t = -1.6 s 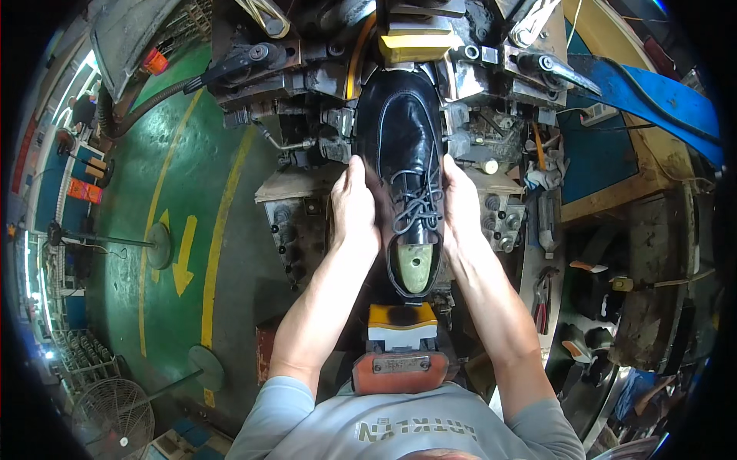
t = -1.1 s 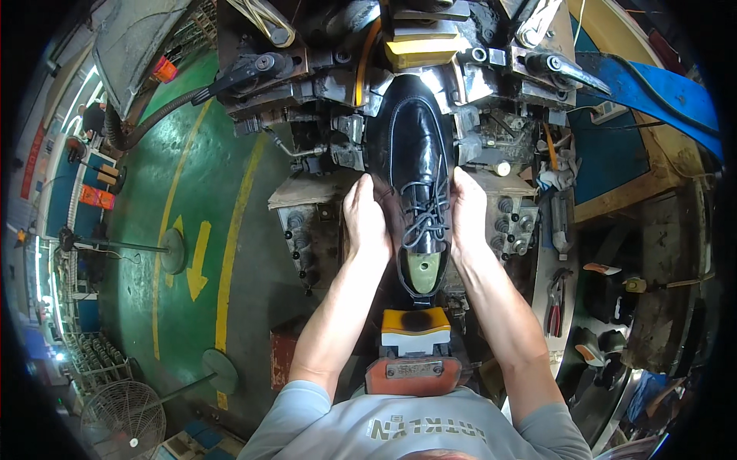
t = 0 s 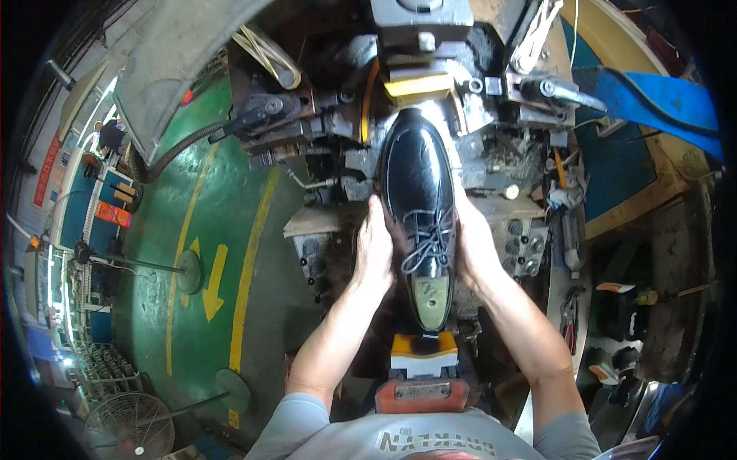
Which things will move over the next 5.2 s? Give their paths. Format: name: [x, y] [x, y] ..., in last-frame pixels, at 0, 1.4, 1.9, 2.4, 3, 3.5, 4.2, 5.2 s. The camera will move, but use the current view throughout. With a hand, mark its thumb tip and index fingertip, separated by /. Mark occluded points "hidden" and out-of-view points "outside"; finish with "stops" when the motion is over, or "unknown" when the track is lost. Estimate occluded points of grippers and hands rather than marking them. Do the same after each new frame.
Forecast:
left hand: [370, 201]/[395, 201] [359, 233]/[375, 229] [376, 196]/[396, 188] [372, 201]/[391, 195] [379, 200]/[394, 195] [379, 203]/[392, 196] [377, 203]/[408, 200] [303, 268]/[295, 260]
right hand: [460, 191]/[437, 192] [526, 257]/[521, 253] [456, 184]/[435, 183] [462, 191]/[447, 192] [467, 187]/[450, 186] [469, 191]/[453, 188] [463, 178]/[432, 180] [524, 254]/[516, 256]

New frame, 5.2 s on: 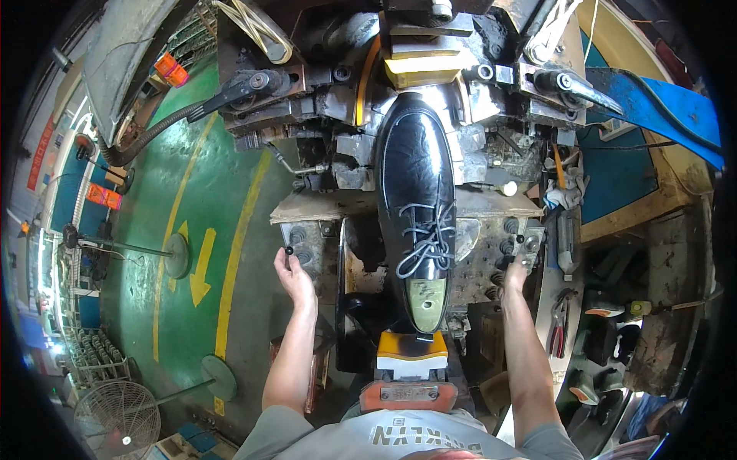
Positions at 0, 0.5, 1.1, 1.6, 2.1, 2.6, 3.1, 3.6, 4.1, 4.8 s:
black lace-up shoe on green last: hidden hidden hidden hidden [379, 307] [317, 342] [447, 410] outside outside outside
left hand: [291, 256]/[282, 248] [290, 258]/[273, 245] [374, 238]/[399, 234] [369, 276]/[378, 292] [400, 334]/[372, 319] [334, 389]/[324, 346] outside/[464, 409] [548, 443]/[548, 438] [564, 451]/[566, 447] [561, 434]/[560, 429]
right hand: [519, 254]/[510, 255] [520, 240]/[520, 229] [462, 237]/[449, 250] [479, 234]/[459, 239] [510, 286]/[502, 286] [530, 325]/[525, 323] outside/[497, 430] outside [548, 451]/[552, 450] [588, 408]/[584, 408]

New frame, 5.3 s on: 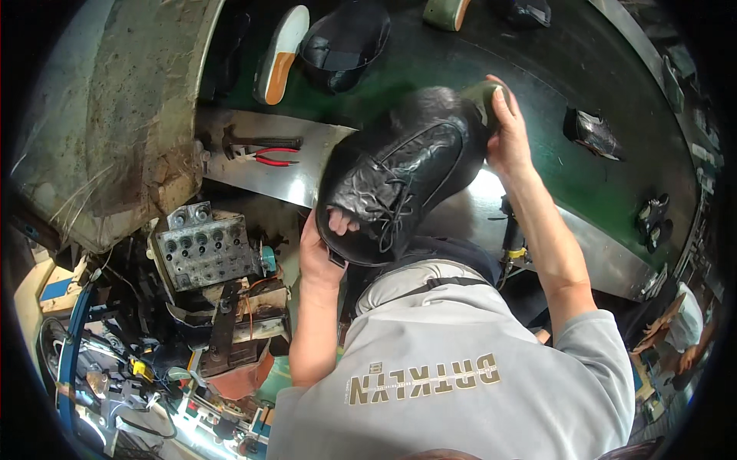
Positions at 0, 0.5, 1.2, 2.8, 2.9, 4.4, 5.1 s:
black leather shoe upper: [401, 175] [423, 166] [402, 186] [171, 365] [168, 363] [163, 348] [164, 340]
green shoe last with insole: [474, 103] [352, 227] [387, 242] [202, 381] [199, 378] [188, 360] [192, 353]
left hand: [311, 211]/[329, 201] [335, 206]/[354, 186] [343, 229]/[356, 222] [175, 374]/[171, 364] [172, 372]/[169, 362] [166, 354]/[163, 345] [173, 346]/[167, 338]
right hand: [496, 89]/[487, 77] [512, 111]/[481, 104] [447, 86]/[437, 94] [154, 340]/[160, 342] [152, 339]/[158, 342] [149, 327]/[153, 332] [155, 321]/[158, 324]

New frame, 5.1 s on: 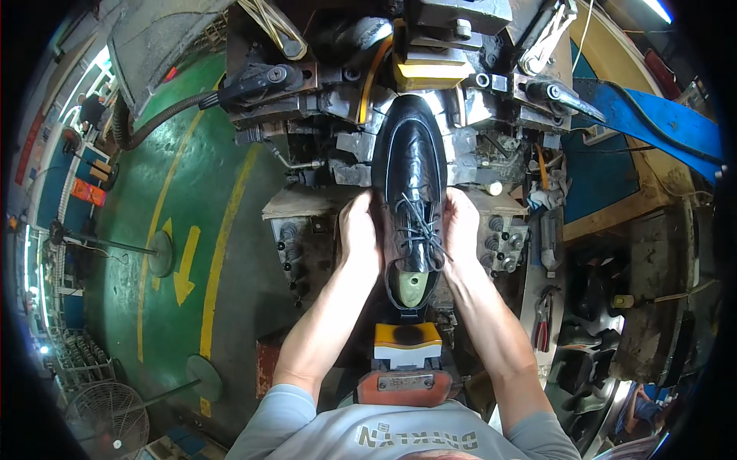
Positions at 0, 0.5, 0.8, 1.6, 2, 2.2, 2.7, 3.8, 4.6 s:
left hand: [367, 190]/[386, 183] [372, 187]/[397, 189] [373, 189]/[392, 189] [280, 242]/[283, 235] [280, 243]/[270, 240] [285, 251]/[268, 249] [292, 252]/[270, 246] [370, 223]/[389, 219] [394, 333]/[380, 310]
right hand: [448, 191]/[440, 193] [454, 179]/[424, 184] [455, 177]/[431, 194] [503, 225]/[503, 220] [515, 248]/[513, 243] [505, 288]/[487, 292] [504, 286]/[483, 291] [455, 214]/[428, 215] [494, 302]/[481, 304]

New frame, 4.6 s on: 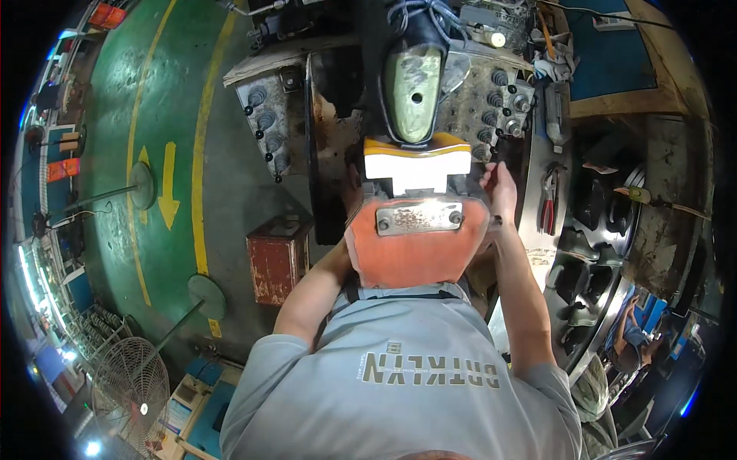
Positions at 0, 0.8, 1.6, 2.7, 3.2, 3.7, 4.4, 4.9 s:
black lace-up shoe on green last: hidden [315, 279] [538, 345] [537, 374] stops
black leather shoe upper: hidden hidden [609, 382] [584, 358] [617, 375] [607, 348] [593, 367] [599, 368]
green shoe last with insole: hidden hidden [577, 322] [577, 322] [577, 322] [546, 323] [563, 353] [555, 332]
left hand: [390, 198]/[372, 172] [313, 313]/[334, 256] [578, 384]/[589, 367] [556, 337]/[557, 332] [564, 363]/[562, 358] [566, 333]/[567, 318] [553, 309]/[554, 315] [558, 312]/[559, 316]
right hand: [503, 163]/[488, 165] [513, 287]/[500, 242] [538, 350]/[548, 343] [562, 351]/[563, 355] [586, 340]/[585, 339] [553, 324]/[547, 329] [566, 358]/[565, 348] [574, 362]/[574, 348]

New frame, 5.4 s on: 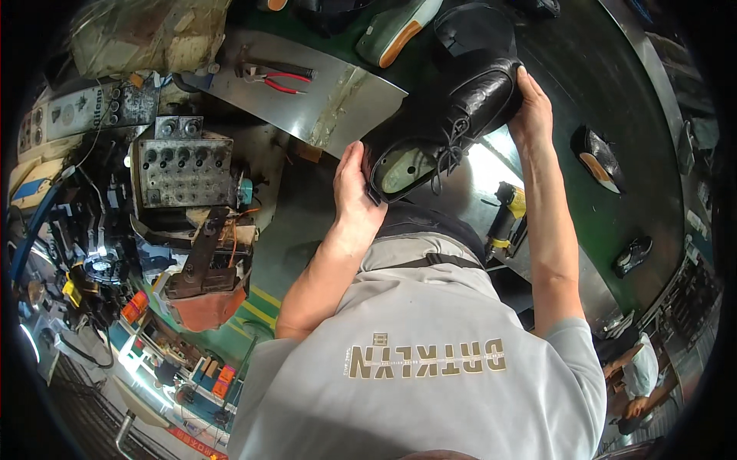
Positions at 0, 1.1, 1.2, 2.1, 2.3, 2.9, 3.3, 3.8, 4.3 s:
black leather shoe upper: [451, 124] [159, 275] [149, 283] [122, 261] [122, 257] [128, 250] [128, 245] [133, 240] [133, 238]
green shoe last with insole: [405, 169] [225, 329] [208, 334] [153, 271] [152, 269] [156, 263] stops
left hand: [358, 144]/[369, 139] [156, 280]/[164, 269] [145, 294]/[148, 282] [118, 281]/[117, 271] [117, 279]/[116, 268] [120, 275]/[118, 265] [120, 275]/[119, 265] [125, 273]/[122, 263] [123, 274]/[125, 258]
right hand: [523, 69]/[509, 65] [108, 213]/[121, 218] [98, 229]/[110, 236] [108, 244]/[111, 246] [107, 242]/[109, 244] [109, 238]/[113, 244] [110, 238]/[114, 244] [114, 237]/[114, 239] [104, 245]/[112, 250]

